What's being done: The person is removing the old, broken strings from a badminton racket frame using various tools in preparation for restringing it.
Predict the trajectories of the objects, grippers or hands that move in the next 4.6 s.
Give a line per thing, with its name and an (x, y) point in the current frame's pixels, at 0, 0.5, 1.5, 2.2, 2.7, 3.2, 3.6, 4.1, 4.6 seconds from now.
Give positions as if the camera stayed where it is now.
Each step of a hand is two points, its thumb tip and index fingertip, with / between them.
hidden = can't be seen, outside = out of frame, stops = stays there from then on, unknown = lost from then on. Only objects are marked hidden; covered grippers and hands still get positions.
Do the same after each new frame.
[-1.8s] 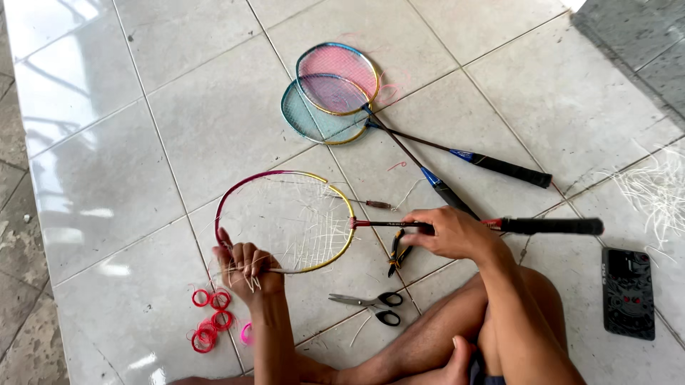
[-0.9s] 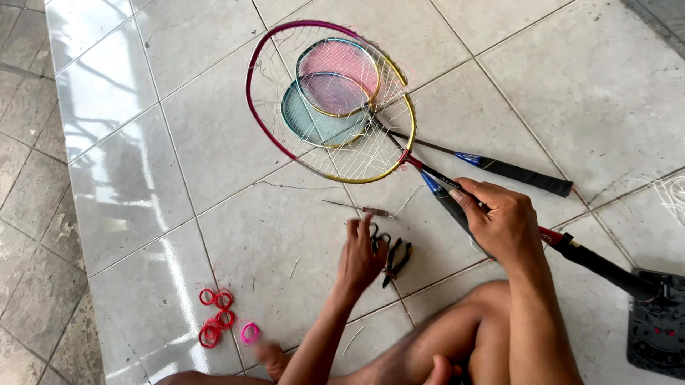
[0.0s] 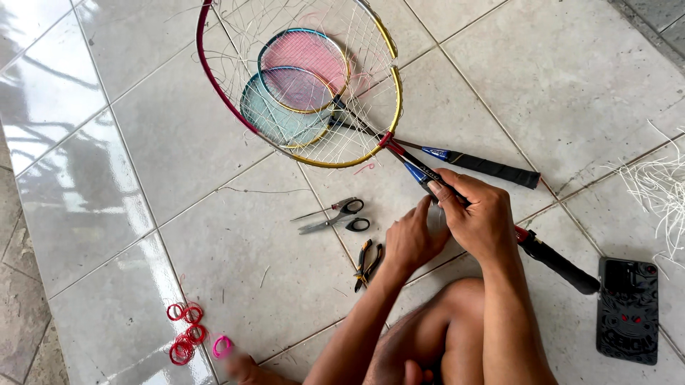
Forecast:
magenta and gold badminton racket: (301, 71) (309, 67) (293, 84) (225, 202) (222, 200) (223, 216) (205, 267) (198, 286) (210, 278)
pink-strung badminton racket: (304, 71) (303, 74) (298, 85) stops
left hand: (447, 231)/(431, 200) (434, 206)/(433, 205) (390, 222)/(377, 188) (246, 289)/(213, 285) outside/(277, 321) (368, 363)/(379, 337) (271, 345)/(270, 322) (254, 339)/(267, 314) (258, 326)/(270, 310)
right hand: (434, 183)/(435, 176) (433, 190)/(435, 181) (409, 207)/(409, 192) (354, 252)/(355, 232) (352, 257)/(353, 238) (355, 269)/(357, 248) (358, 315)/(355, 291) (302, 358)/(289, 334) (304, 350)/(297, 328)

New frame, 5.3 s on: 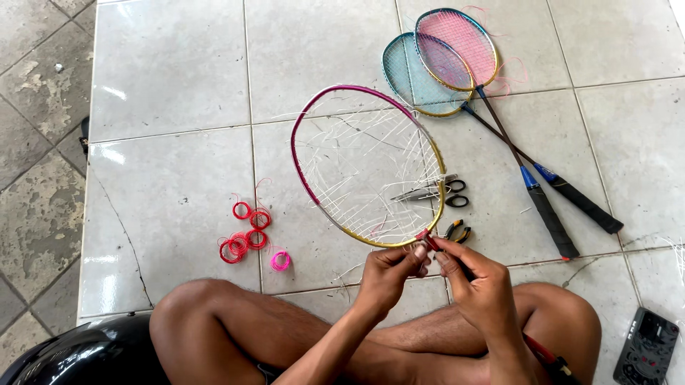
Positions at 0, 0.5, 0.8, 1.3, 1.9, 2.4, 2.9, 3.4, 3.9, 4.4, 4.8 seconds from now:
magenta and gold badminton racket: (368, 167) (395, 154) (391, 155) (374, 167) (370, 180) (369, 200) stops
black-handled scissors: (436, 192) (436, 192) (436, 192) (436, 192) (436, 192) (445, 197) (457, 245) (422, 247) (414, 247) (406, 249) (414, 247)
left hand: (423, 251)/(430, 257) (421, 276)/(412, 285) (423, 261)/(417, 233) (411, 242)/(411, 239) (402, 235)/(402, 240) (402, 241)/(395, 245) (405, 249)/(400, 247) (406, 250)/(403, 247) (406, 250)/(407, 251) (406, 250)/(408, 253) (413, 256)/(412, 256)
right hand: (442, 258)/(438, 240) (455, 246)/(455, 228) (456, 253)/(452, 234) (446, 260)/(440, 242) (479, 224)/(476, 210) (459, 208)/(462, 197) (466, 273)/(497, 245) (432, 268)/(467, 249) (416, 269)/(448, 245) (407, 267)/(441, 248) (420, 260)/(448, 249)

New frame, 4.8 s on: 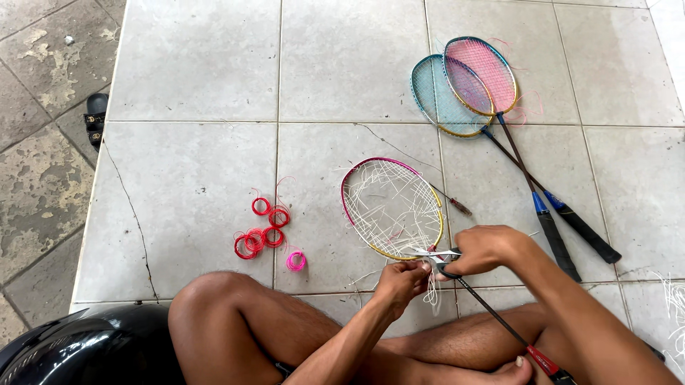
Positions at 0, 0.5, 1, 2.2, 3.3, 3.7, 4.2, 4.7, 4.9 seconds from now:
magenta and gold badminton racket: (392, 209) (390, 208) (390, 208) (403, 176) (455, 170) (459, 183) (457, 186) (458, 189) (454, 191)
black-handled scissors: (440, 258) (498, 213) (482, 232) stops
left hand: (429, 267)/(429, 267) (414, 279)/(416, 267) (412, 302)/(408, 301) (421, 294)/(402, 255) (437, 264)/(435, 253) (424, 264)/(417, 274) (430, 252)/(427, 265) (442, 262)/(448, 270) (438, 268)/(433, 284)
right hand: (447, 271)/(472, 263) (492, 229)/(525, 240) (480, 262)/(497, 254) (459, 250)/(450, 235) (489, 247)/(481, 245) (492, 263)/(487, 261) (486, 267)/(482, 261) (489, 265)/(484, 265) (487, 267)/(483, 267)

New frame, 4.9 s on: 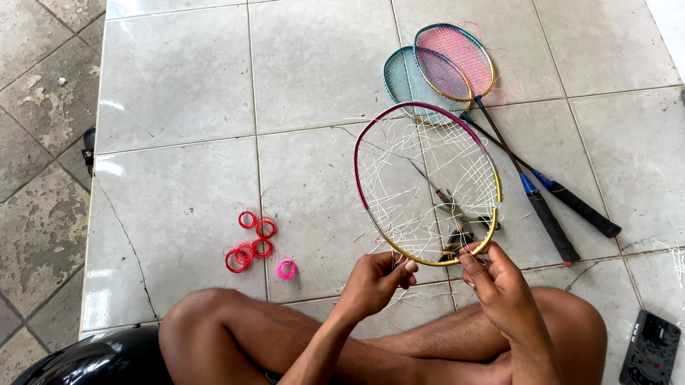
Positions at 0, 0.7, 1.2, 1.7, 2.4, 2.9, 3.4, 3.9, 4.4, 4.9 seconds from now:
magenta and gold badminton racket: (428, 184) (461, 176) (444, 188) (449, 189) (447, 194) (452, 192) (454, 191) (510, 172) (462, 199) (450, 202)
left hand: (414, 264)/(411, 280) (411, 256)/(411, 244) (402, 245)/(402, 257) (387, 248)/(389, 254) (369, 240)/(374, 244) (360, 228)/(368, 218) (405, 250)/(418, 262) (344, 256)/(350, 262) (378, 228)/(381, 217) (374, 228)/(377, 231)
right hand: (464, 257)/(462, 258) (489, 255)/(484, 254) (475, 261)/(473, 266) (481, 259)/(478, 264) (483, 263)/(481, 269) (489, 261)/(488, 268) (488, 261)/(487, 262) (527, 253)/(526, 255) (505, 265)/(503, 274) (506, 242)/(496, 257)

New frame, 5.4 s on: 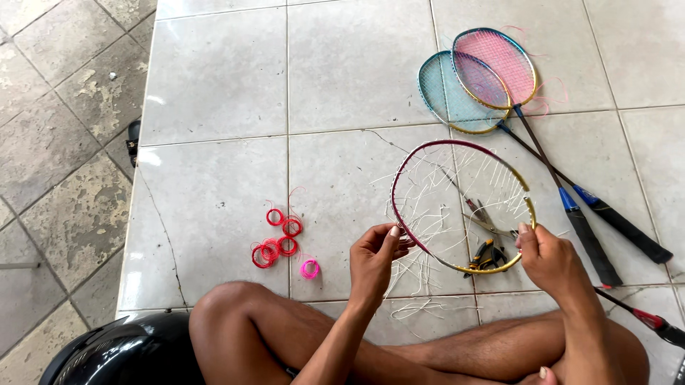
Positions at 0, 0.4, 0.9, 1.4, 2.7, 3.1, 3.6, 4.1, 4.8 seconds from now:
magenta and gold badminton racket: (462, 206) (462, 212) (468, 212) (464, 219) (518, 198) (476, 209) (489, 208) (497, 207) (454, 234)
left hand: (396, 229)/(403, 230) (395, 230)/(399, 238) (381, 233)/(385, 231) (380, 227)/(390, 232) (363, 227)/(366, 231) (421, 246)/(419, 243) (416, 244)/(408, 227) (368, 240)/(361, 250) (379, 224)/(380, 220)
right hand: (522, 228)/(517, 249) (521, 237)/(534, 257) (530, 238)/(545, 261) (527, 242)/(544, 263) (578, 238)/(574, 256) (541, 237)/(551, 259) (554, 237)/(566, 260) (558, 237)/(568, 259) (517, 260)/(504, 245)

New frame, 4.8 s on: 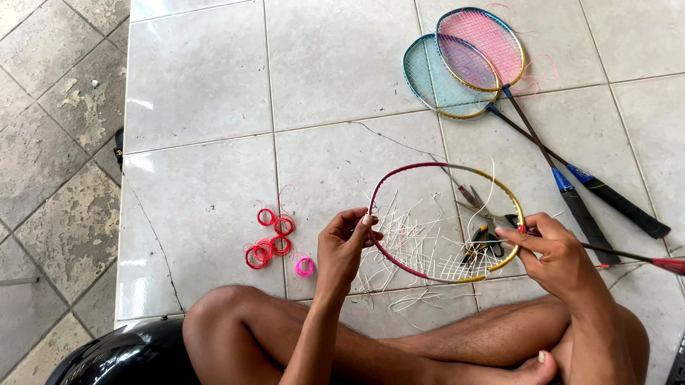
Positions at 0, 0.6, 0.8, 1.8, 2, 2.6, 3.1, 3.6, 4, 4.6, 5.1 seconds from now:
magenta and gold badminton racket: (446, 222) (467, 220) (470, 210) (467, 205) (472, 199) (472, 199) (467, 204) (475, 198) (469, 204) (467, 204) (455, 211)
left hand: (368, 217)/(370, 213) (326, 208)/(331, 209) (369, 222)/(365, 208) (385, 220)/(390, 225) (378, 217)/(387, 223) (381, 218)/(390, 221) (389, 226)/(393, 233) (398, 226)/(402, 231) (382, 218)/(389, 215) (363, 218)/(372, 218) (343, 204)/(352, 233)
right hand: (512, 245)/(498, 230) (539, 255)/(538, 208) (539, 251)/(541, 204) (534, 249)/(535, 204) (537, 246)/(540, 203) (538, 247)/(541, 204) (534, 250)/(533, 207) (542, 248)/(543, 205) (538, 252)/(537, 207) (535, 251)/(534, 206) (528, 255)/(527, 210)

